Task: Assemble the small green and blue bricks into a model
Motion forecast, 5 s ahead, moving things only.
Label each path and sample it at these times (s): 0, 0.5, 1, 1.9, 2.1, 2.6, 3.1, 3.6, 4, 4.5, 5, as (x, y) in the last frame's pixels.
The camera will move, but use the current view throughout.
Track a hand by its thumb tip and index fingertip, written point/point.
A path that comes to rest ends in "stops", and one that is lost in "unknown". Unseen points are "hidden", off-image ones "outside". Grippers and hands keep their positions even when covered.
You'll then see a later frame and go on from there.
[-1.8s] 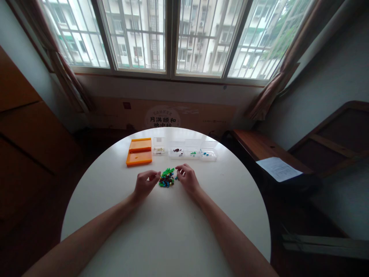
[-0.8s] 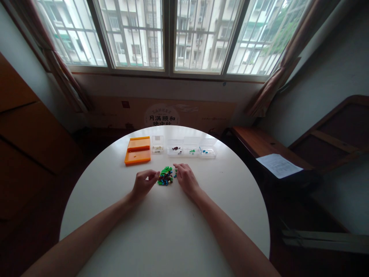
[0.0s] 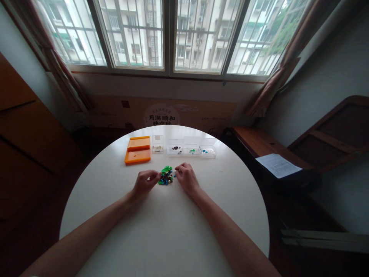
small grey-green brick piece: (175, 171) (166, 176) stops
left hand: (161, 174)/(159, 181) (164, 178)/(164, 180) (164, 180)/(166, 179) stops
right hand: (178, 171)/(174, 170) (169, 178)/(166, 178) (167, 179)/(168, 176) (166, 177)/(166, 177) stops

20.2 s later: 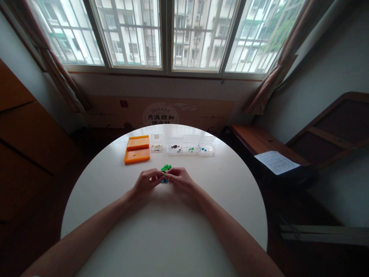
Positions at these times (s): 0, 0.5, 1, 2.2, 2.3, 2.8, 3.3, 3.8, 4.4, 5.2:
small grey-green brick piece: (165, 174) (165, 174) (168, 171) (185, 151) stops
small dark brick piece: hidden hidden hidden hidden hidden hidden hidden (173, 169) (174, 170) (164, 176)
right hand: (165, 176)/(165, 177) (165, 176)/(164, 176) (169, 171)/(168, 172) (187, 153)/(186, 153) (183, 158)/(182, 157) (176, 171)/(171, 166) (177, 174)/(169, 164) (175, 172)/(170, 171) (176, 172)/(171, 171) (168, 178)/(165, 175)

